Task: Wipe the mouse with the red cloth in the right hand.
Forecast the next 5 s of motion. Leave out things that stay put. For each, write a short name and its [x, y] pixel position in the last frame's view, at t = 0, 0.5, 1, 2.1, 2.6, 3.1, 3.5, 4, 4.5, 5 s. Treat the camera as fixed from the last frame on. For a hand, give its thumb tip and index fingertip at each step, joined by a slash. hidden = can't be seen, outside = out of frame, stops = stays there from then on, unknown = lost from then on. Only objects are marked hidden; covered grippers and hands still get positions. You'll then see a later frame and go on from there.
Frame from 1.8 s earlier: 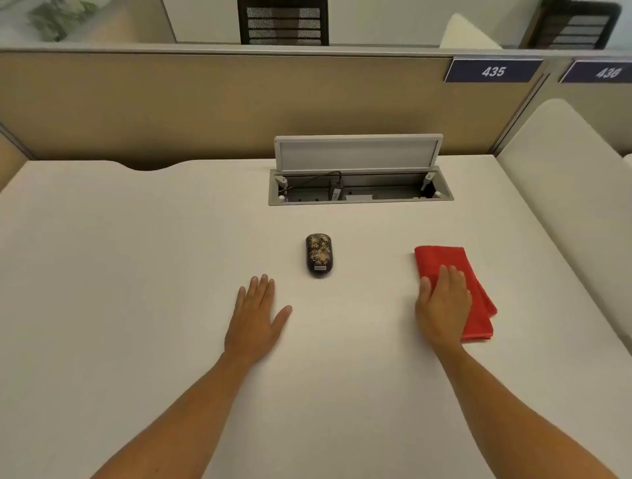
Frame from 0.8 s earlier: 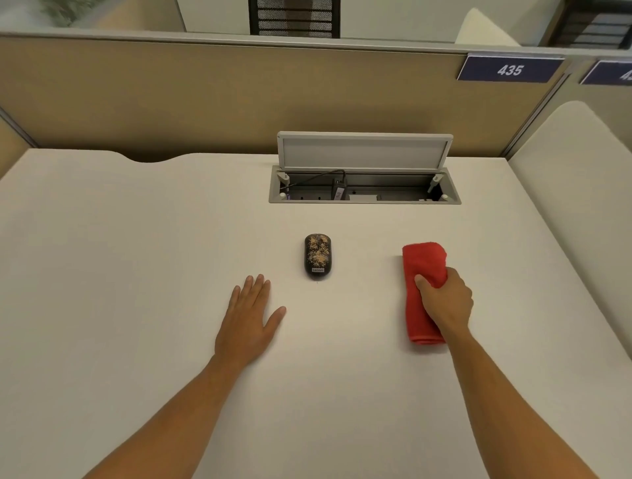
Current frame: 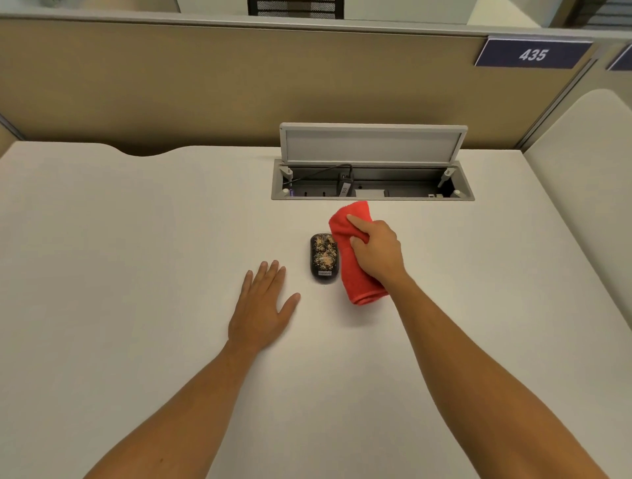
red cloth: [357, 257] [354, 254] [351, 253] [362, 260] [355, 251] [362, 249] [363, 254] [364, 260] [368, 284] [369, 276]
left hand: [294, 294]/[281, 265] [294, 292]/[280, 265] [294, 292]/[280, 266] [294, 293]/[280, 266] [293, 293]/[281, 265] [293, 293]/[280, 266] [294, 293]/[280, 266] [294, 293]/[280, 266] [295, 294]/[282, 267] [309, 299]/[301, 271]
right hand: [355, 236]/[351, 214] [353, 232]/[347, 212] [346, 231]/[336, 216] [361, 241]/[355, 223] [342, 237]/[334, 223] [347, 236]/[340, 219] [351, 237]/[343, 221] [357, 241]/[343, 228] [358, 264]/[343, 250] [361, 256]/[349, 239]

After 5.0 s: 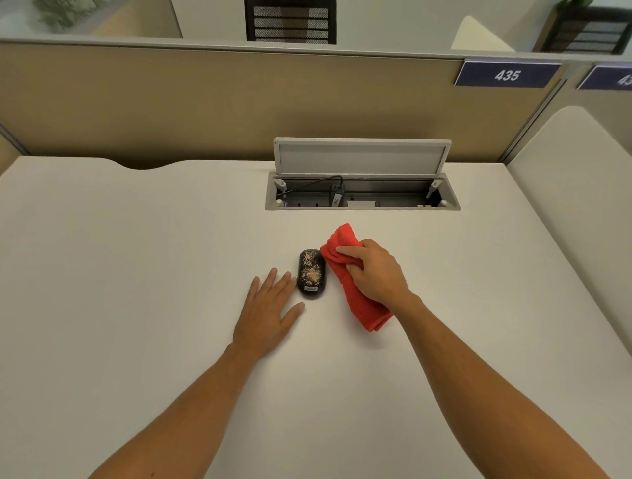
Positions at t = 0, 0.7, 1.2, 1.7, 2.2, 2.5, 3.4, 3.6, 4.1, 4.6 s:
red cloth: [357, 279] [355, 273] [362, 299] [355, 288] [372, 290] [357, 304] [372, 289] [360, 300] [365, 278] [349, 281]
left hand: [300, 304]/[293, 277] [308, 293]/[299, 247] stops
right hand: [349, 261]/[339, 245] [344, 255]/[335, 238] [349, 284]/[332, 268] [343, 273]/[329, 256] [359, 272]/[343, 254] [344, 289]/[325, 275] [362, 272]/[348, 255] [349, 285]/[335, 267] [353, 257]/[345, 238] [337, 263]/[325, 248]

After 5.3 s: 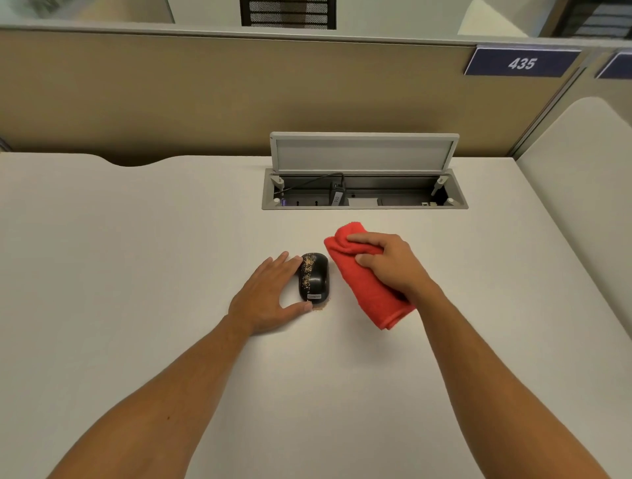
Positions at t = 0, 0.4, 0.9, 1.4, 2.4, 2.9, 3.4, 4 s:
red cloth: [370, 278] [353, 292] [369, 322] [346, 272] [364, 289] [349, 274] [359, 264] [352, 271]
right hand: [358, 254]/[347, 232] [340, 272]/[328, 252] [349, 300]/[334, 282] [335, 250]/[323, 227] [354, 264]/[339, 241] [332, 254]/[318, 245] [331, 253]/[328, 239] [332, 260]/[318, 242]

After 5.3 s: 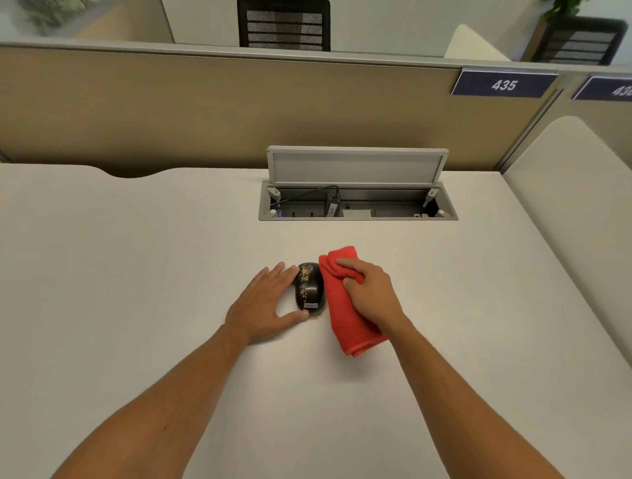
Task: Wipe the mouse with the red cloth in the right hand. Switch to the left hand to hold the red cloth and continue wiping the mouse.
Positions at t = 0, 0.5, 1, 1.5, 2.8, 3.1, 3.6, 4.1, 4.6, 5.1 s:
red cloth: [352, 302] [350, 305] [351, 336] [335, 317] [292, 314] [289, 312] [278, 302] [293, 306] [292, 306] [285, 301]
left hand: [308, 310]/[297, 264] [308, 310]/[296, 264] [309, 312]/[295, 264] [292, 293]/[287, 268] [286, 282]/[288, 281] [288, 282]/[291, 277] [282, 272]/[271, 272] [306, 286]/[297, 280] [302, 283]/[294, 280] [294, 276]/[289, 265]
right hand: [349, 279]/[336, 258] [341, 284]/[320, 272] [340, 314]/[321, 295] [333, 291]/[337, 258] [303, 289]/[285, 280] [298, 284]/[289, 271] [321, 294]/[323, 271] stops

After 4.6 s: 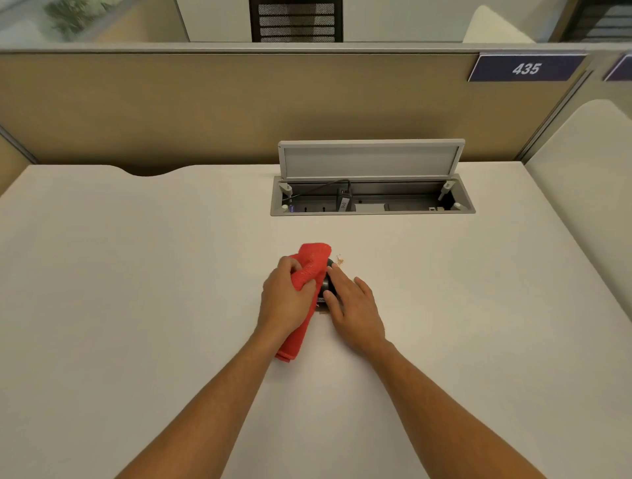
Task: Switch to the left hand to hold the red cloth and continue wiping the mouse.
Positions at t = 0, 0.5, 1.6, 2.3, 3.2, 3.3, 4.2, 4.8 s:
red cloth: [302, 300] [295, 295] [289, 280] [292, 281] [284, 275] [296, 277] [292, 339] [287, 326]
left hand: [311, 278]/[304, 274] [304, 270]/[299, 260] [310, 255]/[301, 237] [314, 258]/[307, 245] [306, 253]/[298, 236] [310, 252]/[304, 235] [307, 304]/[306, 313] [297, 290]/[298, 298]

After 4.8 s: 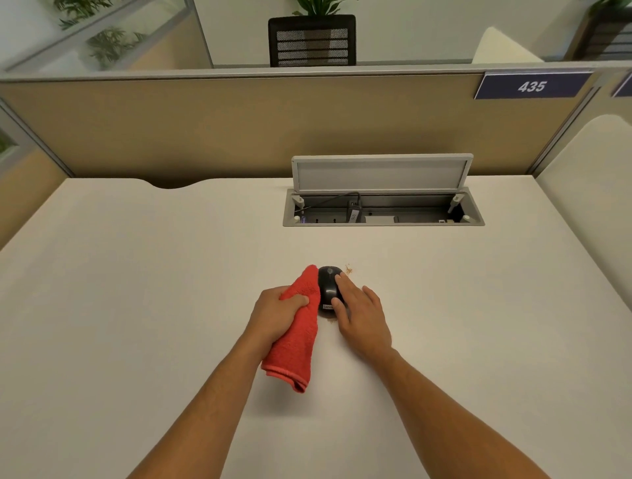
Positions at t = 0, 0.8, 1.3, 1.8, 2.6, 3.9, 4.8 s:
red cloth: [295, 331] [294, 314] [322, 292] [306, 286] [308, 294] [300, 279] [313, 289]
left hand: [306, 296]/[307, 304] [304, 282]/[307, 283] [334, 267]/[334, 264] [312, 256]/[312, 261] [320, 266]/[315, 262] [319, 258]/[315, 243] [333, 267]/[329, 255]

